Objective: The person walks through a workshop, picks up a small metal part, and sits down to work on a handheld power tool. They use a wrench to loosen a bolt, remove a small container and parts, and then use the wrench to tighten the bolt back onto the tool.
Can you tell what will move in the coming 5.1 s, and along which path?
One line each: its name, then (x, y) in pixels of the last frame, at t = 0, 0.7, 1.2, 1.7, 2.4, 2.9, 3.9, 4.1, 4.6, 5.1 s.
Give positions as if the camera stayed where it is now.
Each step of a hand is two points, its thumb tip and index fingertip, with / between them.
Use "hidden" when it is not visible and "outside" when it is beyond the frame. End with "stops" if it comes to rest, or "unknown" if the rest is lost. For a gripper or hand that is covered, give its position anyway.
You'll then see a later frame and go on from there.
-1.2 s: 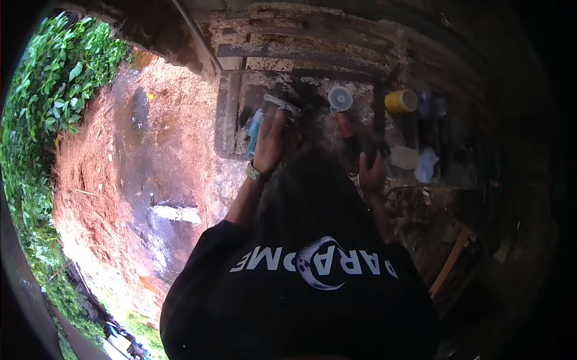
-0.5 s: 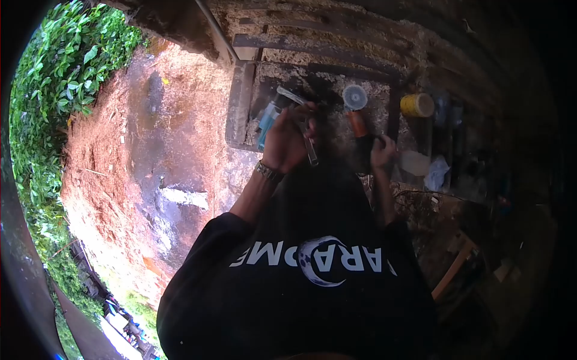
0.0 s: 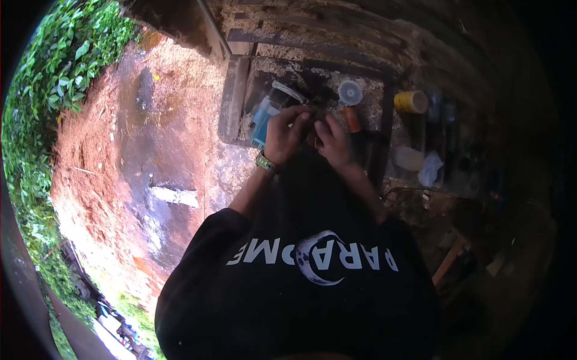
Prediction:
small metal wrench: (316, 133) (303, 135) (286, 120) (281, 96) (272, 94) (254, 87) (297, 105) (290, 101) (283, 98) (279, 101)
left hand: (306, 115)/(309, 112) (295, 126)/(294, 120) (276, 119)/(273, 111) (272, 122)/(261, 101) (274, 123)/(267, 101) (275, 122)/(268, 101) (277, 125)/(270, 103) (278, 127)/(270, 105) (280, 131)/(275, 105) (276, 126)/(274, 105)
right hand: (316, 122)/(311, 117) (304, 126)/(305, 131) (289, 124)/(291, 124) (289, 99)/(292, 99) (279, 97)/(283, 97) (256, 87)/(260, 94) (298, 110)/(310, 109) (296, 109)/(302, 107) (291, 102)/(294, 100) (279, 99)/(279, 99)

